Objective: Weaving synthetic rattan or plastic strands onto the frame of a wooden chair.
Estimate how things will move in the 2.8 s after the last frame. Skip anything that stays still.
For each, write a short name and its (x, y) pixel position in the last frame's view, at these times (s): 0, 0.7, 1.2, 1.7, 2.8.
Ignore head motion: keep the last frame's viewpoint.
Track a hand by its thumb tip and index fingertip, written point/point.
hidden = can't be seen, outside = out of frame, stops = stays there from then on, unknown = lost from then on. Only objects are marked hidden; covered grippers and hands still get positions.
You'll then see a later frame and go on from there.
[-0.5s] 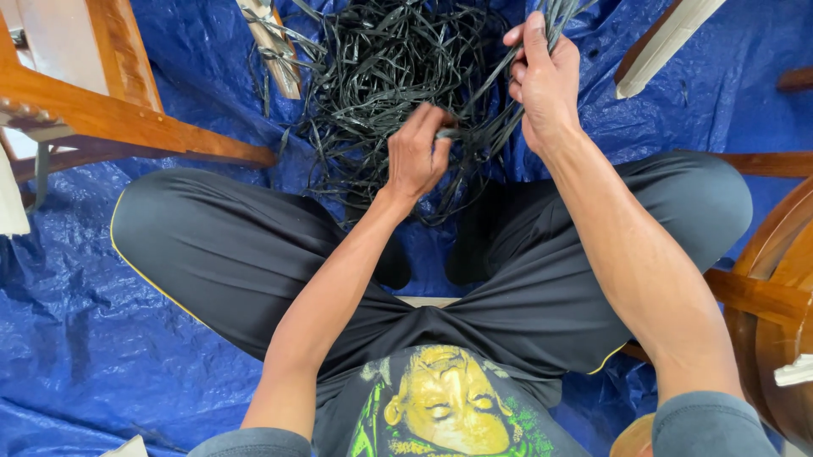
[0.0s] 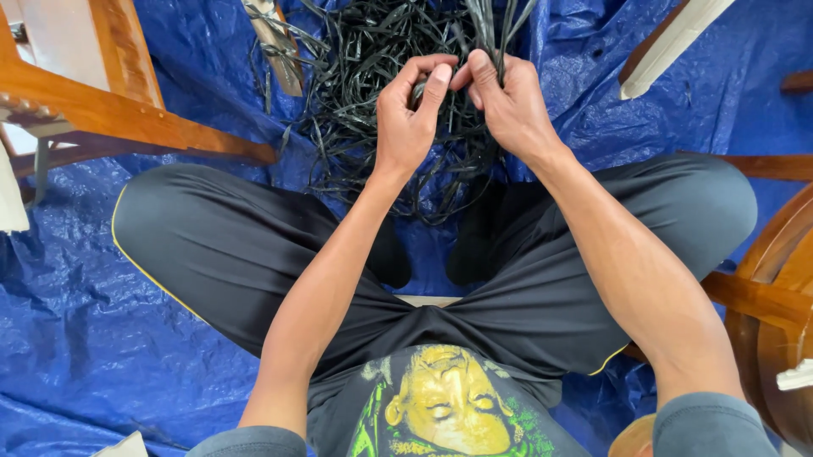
bundle of dark plastic strands: (489, 61) (462, 74) (455, 77) (504, 63) (525, 51)
single dark plastic strand: (420, 91) (429, 77) (414, 43) hidden hidden
left hand: (441, 70)/(450, 61) (445, 69)/(453, 73) (415, 51)/(426, 51) (459, 95)/(469, 76) (458, 130)/(456, 116)
right hand: (472, 52)/(459, 87) (450, 81)/(448, 117) (446, 86)/(443, 121) (500, 47)/(480, 70) (527, 28)/(503, 55)

